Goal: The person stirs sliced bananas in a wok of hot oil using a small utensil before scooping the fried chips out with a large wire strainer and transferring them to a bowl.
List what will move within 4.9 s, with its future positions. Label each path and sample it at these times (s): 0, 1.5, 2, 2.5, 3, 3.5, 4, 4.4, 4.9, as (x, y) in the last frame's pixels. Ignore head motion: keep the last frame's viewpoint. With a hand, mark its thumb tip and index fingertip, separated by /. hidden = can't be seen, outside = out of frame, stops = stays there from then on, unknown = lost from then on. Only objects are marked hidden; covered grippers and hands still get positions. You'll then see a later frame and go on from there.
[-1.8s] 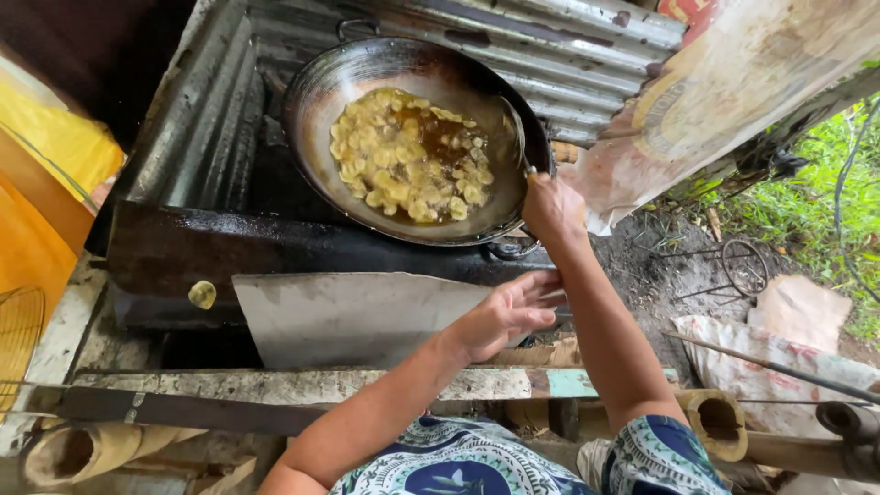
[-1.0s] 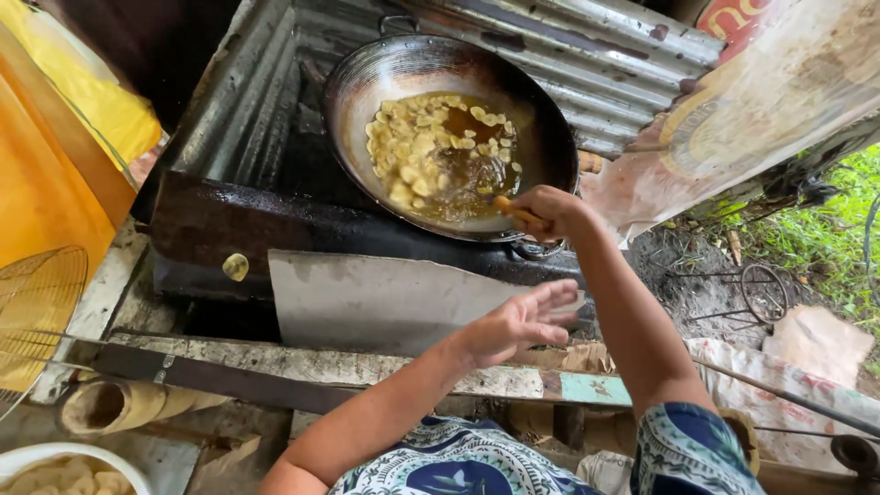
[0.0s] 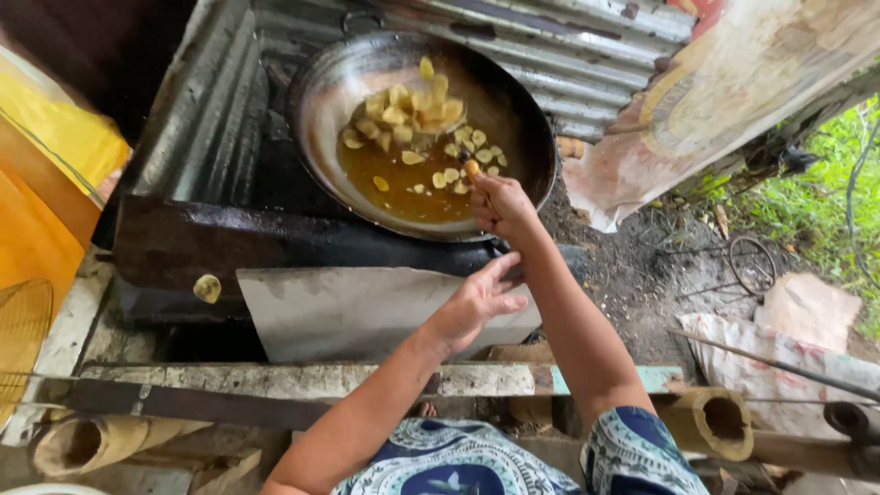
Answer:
wire skimmer with wooden handle: (455, 146) (435, 127) (469, 148) (443, 184) (443, 135) (473, 115) (442, 144) (472, 195) (469, 178)
batch of frying banana slices: (415, 121) (415, 142) (421, 161) (402, 163) (402, 158) (402, 150) (409, 155) (421, 164) (419, 157)
left hand: (521, 298)/(526, 256) (504, 279)/(512, 240) (536, 336)/(556, 294) (529, 343)/(554, 303) (508, 272)/(517, 239) (520, 258)/(511, 224) (539, 294)/(553, 234) (564, 353)/(603, 286) (556, 334)/(584, 267)
right hand: (478, 168)/(477, 179) (466, 158)/(453, 148) (509, 195)/(510, 199) (495, 232)/(495, 222) (469, 178)/(470, 174) (493, 155)/(488, 151) (493, 174)/(470, 155) (544, 205)/(511, 190) (542, 201)/(518, 185)

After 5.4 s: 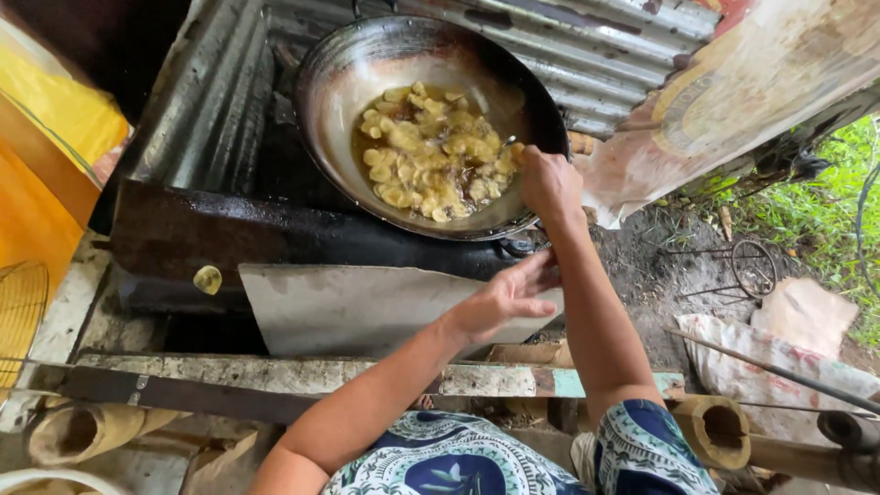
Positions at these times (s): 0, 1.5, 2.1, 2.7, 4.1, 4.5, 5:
wire skimmer with wooden handle: (495, 135) (443, 167) (481, 127) (471, 143) (455, 123) (488, 148) (526, 150)
batch of frying banana slices: (432, 151) (399, 130) (425, 74) (426, 114) (427, 133) (434, 141) (420, 145)
left hand: (547, 311)/(555, 253) (543, 307)/(544, 252) (536, 336)/(552, 283) (530, 318)/(540, 272) (521, 287)/(528, 242) (541, 335)/(558, 290) (565, 353)/(580, 298)
right hand: (527, 169)/(527, 167) (470, 190)/(479, 210) (509, 184)/(505, 193) (492, 175)/(488, 186) (489, 171)/(490, 168) (522, 204)/(523, 202) (564, 203)/(563, 203)

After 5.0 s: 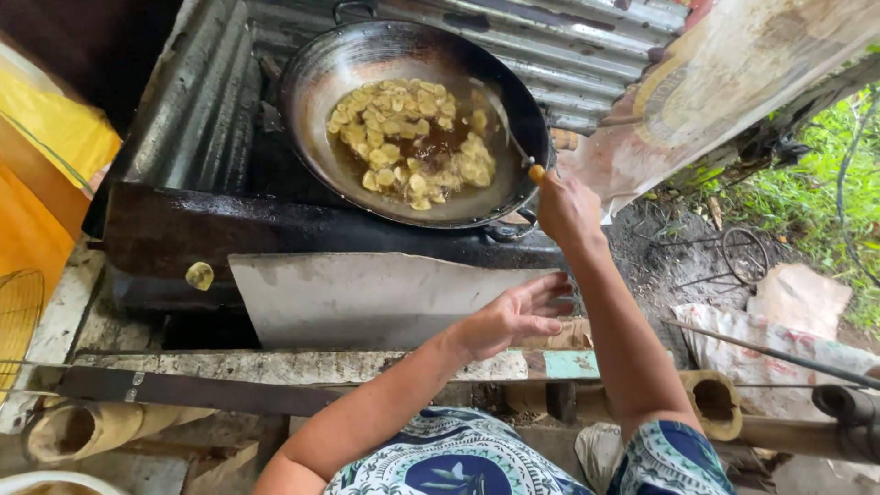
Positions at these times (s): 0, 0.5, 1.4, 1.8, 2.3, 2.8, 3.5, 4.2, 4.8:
wire skimmer with wooden handle: (512, 140) (443, 171) (457, 91) (451, 91) (439, 127) (462, 171) (498, 131) (448, 102) (498, 146)
batch of frying banana slices: (410, 140) (420, 140) (413, 144) (410, 146) (414, 143) (417, 149) (428, 150) (400, 149) (420, 161)
left hand: (555, 328)/(569, 277) (534, 302)/(545, 255) (499, 231)/(505, 197) (492, 225)/(495, 189) (522, 273)/(536, 223) (563, 321)/(585, 253) (542, 287)/(548, 242) (506, 263)/(499, 218) (545, 297)/(552, 254)
right hand: (550, 190)/(550, 190) (493, 205)/(496, 202) (483, 138)/(477, 132) (472, 130)/(471, 129) (495, 148)/(470, 144) (516, 176)/(503, 179) (517, 164)/(515, 165) (476, 147)/(468, 137) (522, 182)/(521, 183)

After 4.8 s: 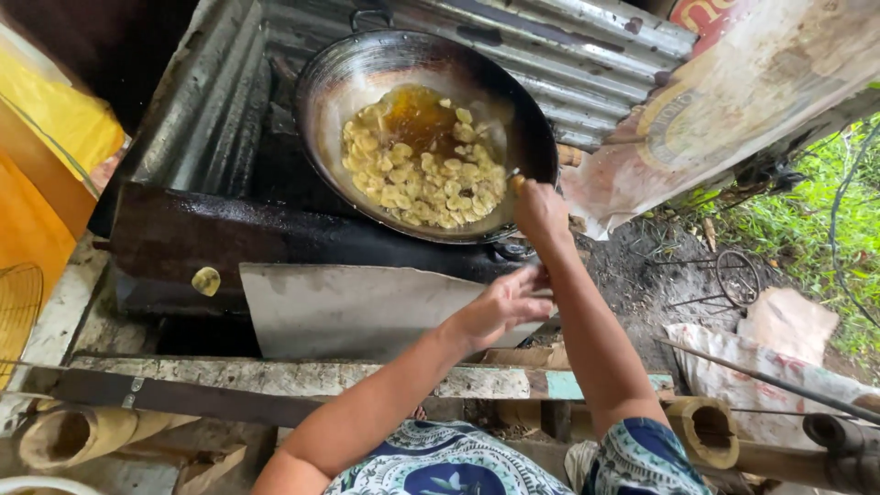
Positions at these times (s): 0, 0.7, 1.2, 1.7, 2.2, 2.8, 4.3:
wire skimmer with wooden handle: (502, 155) (472, 192) (505, 185) (472, 141) (454, 104) (433, 147) (485, 116)
batch of frying banana slices: (424, 168) (423, 153) (428, 159) (414, 152) (411, 152) (409, 163) (431, 153)
left hand: (546, 309)/(554, 265) (546, 341)/(574, 289) (556, 337)/(572, 287) (530, 297)/(534, 245) (502, 259)/(503, 218) (524, 290)/(533, 241) (537, 283)/(546, 237)
right hand: (525, 192)/(523, 193) (522, 224)/(522, 223) (541, 224)/(534, 221) (502, 181)/(502, 179) (475, 142)/(481, 151) (494, 164)/(463, 155) (510, 157)/(514, 158)

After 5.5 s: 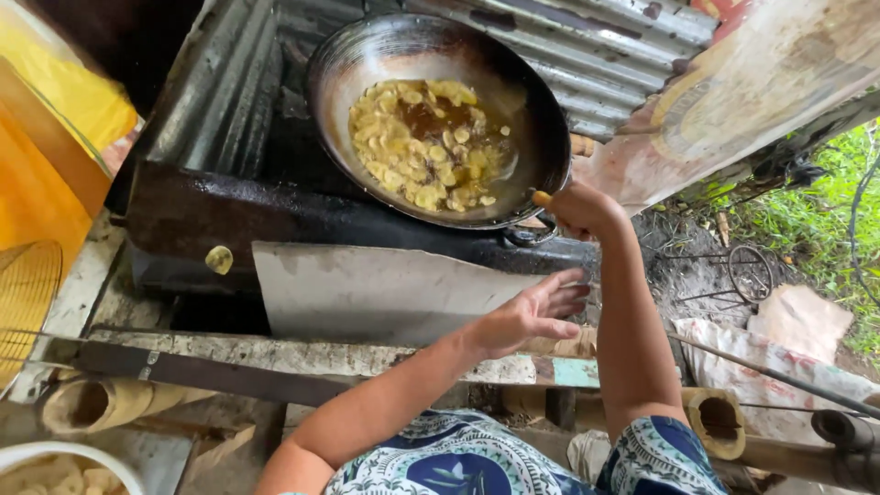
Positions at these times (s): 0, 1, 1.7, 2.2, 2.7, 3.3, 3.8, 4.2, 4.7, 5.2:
wire skimmer with wooden handle: (512, 182) (476, 133) (488, 111) (483, 125) (485, 112) (492, 149) (505, 169) (505, 121) (469, 115) (450, 152)
batch of frying banana slices: (424, 146) (438, 82) (446, 74) (436, 117) (431, 129) (430, 148) (427, 144) (413, 135) (406, 141) (418, 168)
left hand: (571, 332)/(581, 274) (542, 300)/(537, 256) (542, 292)/(545, 252) (534, 281)/(542, 243) (526, 257)/(527, 217) (551, 304)/(559, 261) (561, 336)/(579, 286) (546, 278)/(540, 229) (517, 255)/(508, 213) (543, 296)/(558, 257)
right hand: (542, 208)/(547, 217) (494, 172)/(493, 184) (511, 168)/(500, 175) (517, 166)/(519, 163) (506, 155)/(505, 154) (518, 190)/(518, 188) (532, 207)/(535, 218) (517, 158)/(518, 162) (487, 150)/(478, 140) (505, 180)/(498, 167)

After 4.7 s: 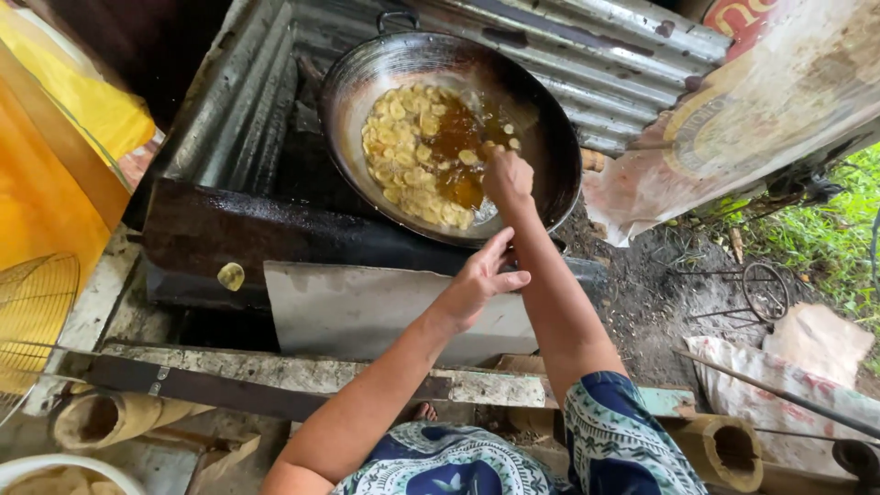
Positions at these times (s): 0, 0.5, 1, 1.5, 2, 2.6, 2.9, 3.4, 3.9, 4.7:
wire skimmer with wooden handle: (480, 129) (460, 168) (486, 192) (496, 187) (511, 164) (492, 148) (493, 152) (500, 204) (460, 156) (491, 132)
batch of frying banana slices: (417, 154) (427, 183) (447, 177) (449, 183) (448, 174) (433, 169) (442, 172) (422, 156) (425, 126) (449, 108)
left hand: (526, 277)/(517, 231) (551, 321)/(568, 280) (566, 341)/(589, 280) (575, 344)/(596, 282) (562, 334)/(573, 276) (533, 289)/(536, 246) (553, 307)/(561, 257) (566, 332)/(570, 283) (530, 302)/(531, 258) (537, 310)/(541, 266)
right hand: (497, 165)/(489, 154) (515, 198)/(508, 183) (543, 216)/(536, 206) (559, 211)/(544, 198) (542, 202)/(547, 210) (506, 186)/(505, 181) (533, 185)/(536, 186) (546, 219)/(544, 234) (489, 182)/(486, 196) (512, 179)/(509, 189)

